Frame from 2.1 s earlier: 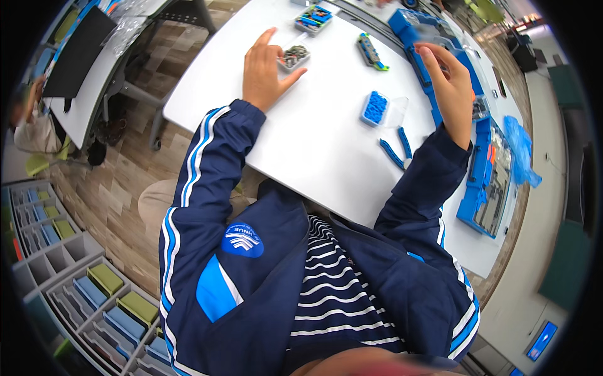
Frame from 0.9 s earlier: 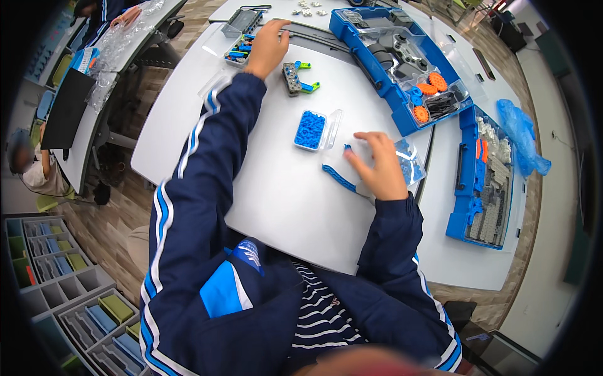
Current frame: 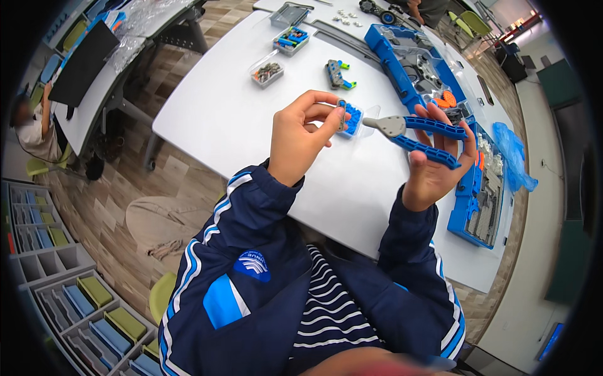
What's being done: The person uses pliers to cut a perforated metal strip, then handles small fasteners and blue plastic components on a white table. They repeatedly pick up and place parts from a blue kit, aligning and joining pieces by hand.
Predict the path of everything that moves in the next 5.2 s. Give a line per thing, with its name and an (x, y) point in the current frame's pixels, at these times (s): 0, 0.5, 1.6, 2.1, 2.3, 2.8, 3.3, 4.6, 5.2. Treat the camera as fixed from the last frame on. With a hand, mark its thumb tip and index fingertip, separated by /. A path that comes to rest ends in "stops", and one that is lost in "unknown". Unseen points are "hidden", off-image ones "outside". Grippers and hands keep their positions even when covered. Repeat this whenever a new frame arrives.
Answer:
blue-handled pliers: (415, 134) (385, 138) (387, 147) (388, 142) (392, 136) (381, 123) (412, 116) (413, 115) (419, 126)
short gray perforated strip: (341, 116) (342, 115) (336, 130) (336, 133) (337, 140) (334, 135) hidden hidden (334, 99)
left hand: (342, 109)/(339, 101) (343, 122)/(341, 106) (335, 129)/(336, 121) (337, 131)/(338, 122) (336, 129)/(339, 123) (331, 128)/(344, 141) (322, 116)/(330, 121) (338, 109)/(346, 98) (338, 102)/(339, 99)
right hand: (406, 152)/(462, 123) (351, 164)/(449, 132) (344, 172)/(430, 141) (356, 166)/(429, 136) (375, 150)/(429, 128) (399, 121)/(398, 108) (440, 114)/(432, 108) (427, 113)/(429, 109) (394, 121)/(411, 104)

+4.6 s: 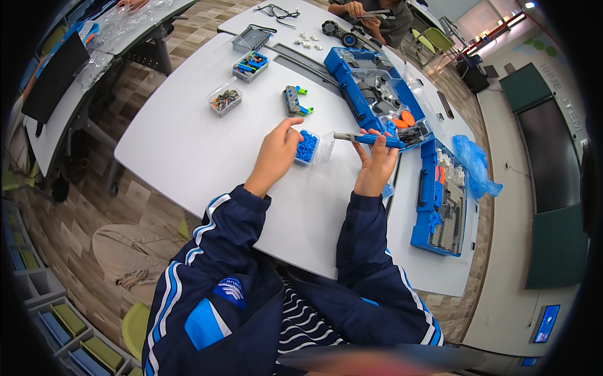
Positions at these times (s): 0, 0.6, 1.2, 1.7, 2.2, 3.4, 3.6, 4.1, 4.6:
blue-handled pliers: (369, 139) (374, 151) (353, 149) hidden hidden hidden hidden hidden hidden
short gray perforated strip: hidden (289, 128) (326, 150) hidden hidden hidden hidden hidden hidden
left hand: (295, 137)/(303, 124) (294, 131)/(296, 127) (335, 154)/(336, 144) (468, 200)/(467, 195) (447, 201)/(449, 197) (452, 211)/(453, 208) (448, 204)/(448, 203) (445, 195)/(447, 198) (444, 195)/(446, 196)
right hand: (384, 136)/(386, 132) (350, 147)/(368, 129) (340, 152)/(342, 140) unknown

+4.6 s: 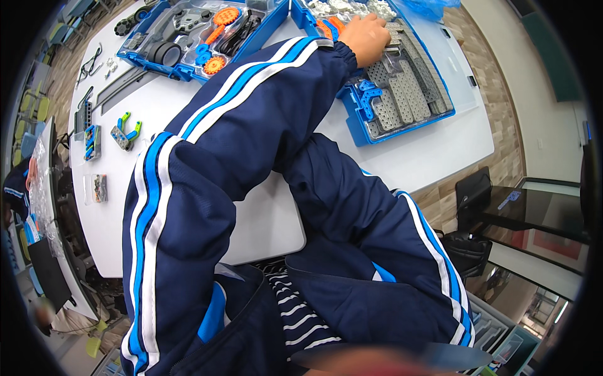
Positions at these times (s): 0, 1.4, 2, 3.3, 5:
left hand: (377, 45)/(381, 44) (379, 49)/(385, 49) (384, 50)/(387, 50) (396, 46)/(390, 26) (152, 62)/(153, 57)

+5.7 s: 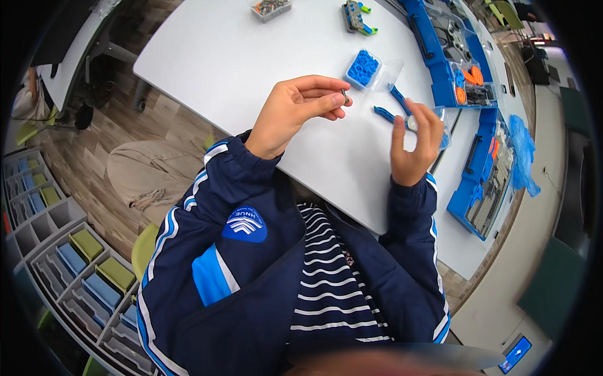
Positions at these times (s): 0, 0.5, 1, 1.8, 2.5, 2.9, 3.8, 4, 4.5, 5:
small dark gray connector with pin: (346, 97) (358, 127) (364, 137) (362, 138) (353, 131) (360, 130) (365, 136) (364, 134) (364, 140) (363, 141)
left hand: (342, 97)/(349, 89) (353, 133)/(362, 115) (354, 142)/(370, 124) (354, 145)/(366, 128) (355, 133)/(369, 122) (356, 136)/(370, 123) (354, 140)/(360, 130) (357, 138)/(361, 121) (356, 145)/(366, 124) (353, 146)/(364, 127)
right hand: (392, 118)/(405, 100) (363, 135)/(364, 121) (367, 143)/(368, 131) (365, 147)/(369, 135) (364, 138)/(371, 118) (367, 136)/(369, 125) (368, 142)/(368, 128) (368, 142)/(368, 129) (368, 146)/(368, 134) (366, 148)/(368, 137)

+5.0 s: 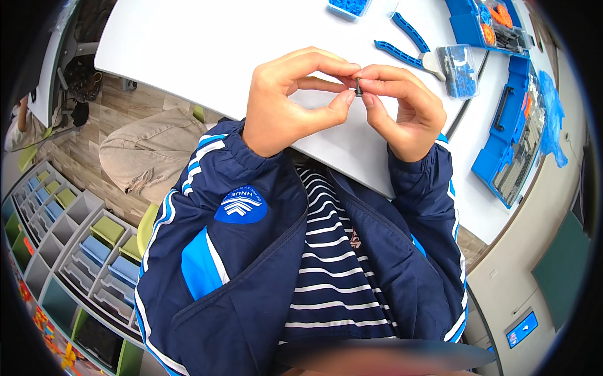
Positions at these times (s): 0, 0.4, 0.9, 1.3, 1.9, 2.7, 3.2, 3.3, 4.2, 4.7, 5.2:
small dark gray connector with pin: (358, 87) (359, 92) (356, 85) (361, 74) (358, 83) (350, 79) (350, 82) (351, 81) (322, 64) hidden hidden
left hand: (345, 95)/(357, 68) (349, 93)/(355, 76) (348, 78)/(355, 70) (356, 81)/(362, 90) (355, 91)/(351, 96) (347, 71)/(338, 99) (347, 75)/(326, 94) (350, 74)/(335, 97) (320, 60)/(324, 79) unknown
right hand: (365, 97)/(365, 82) (363, 94)/(366, 84) (363, 86)/(368, 77) (368, 78)/(372, 64) (360, 86)/(359, 76) (358, 83)/(355, 71) (355, 87)/(357, 76) (355, 85)/(357, 76) (391, 66)/(389, 63) (364, 66)/(362, 58) (363, 66)/(361, 60)

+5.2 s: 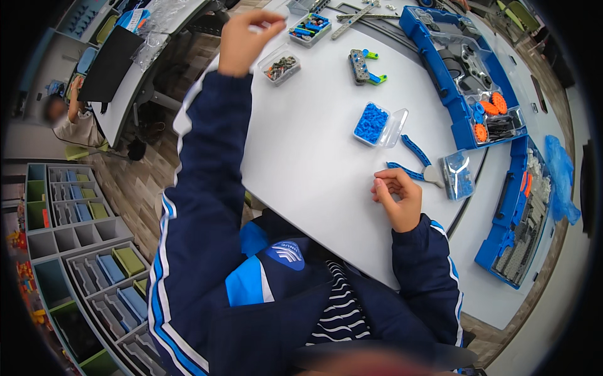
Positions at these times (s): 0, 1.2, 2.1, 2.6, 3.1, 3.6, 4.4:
long gray perforated strips: (352, 20) (352, 20) (352, 20) (383, 14) (349, 6) (283, 136) (384, 185)
left hand: (283, 29)/(283, 23) (355, 145)/(354, 145) (333, 5)/(323, 4) (352, 24)/(347, 14) (339, 7)/(350, 14) (310, 127)/(325, 135) (358, 215)/(356, 208)
right hand: (378, 182)/(377, 177) (362, 199)/(373, 193) (365, 191)/(370, 193) (367, 190)/(370, 193) (368, 187)/(372, 192) (389, 169)/(417, 142) (363, 206)/(361, 199)

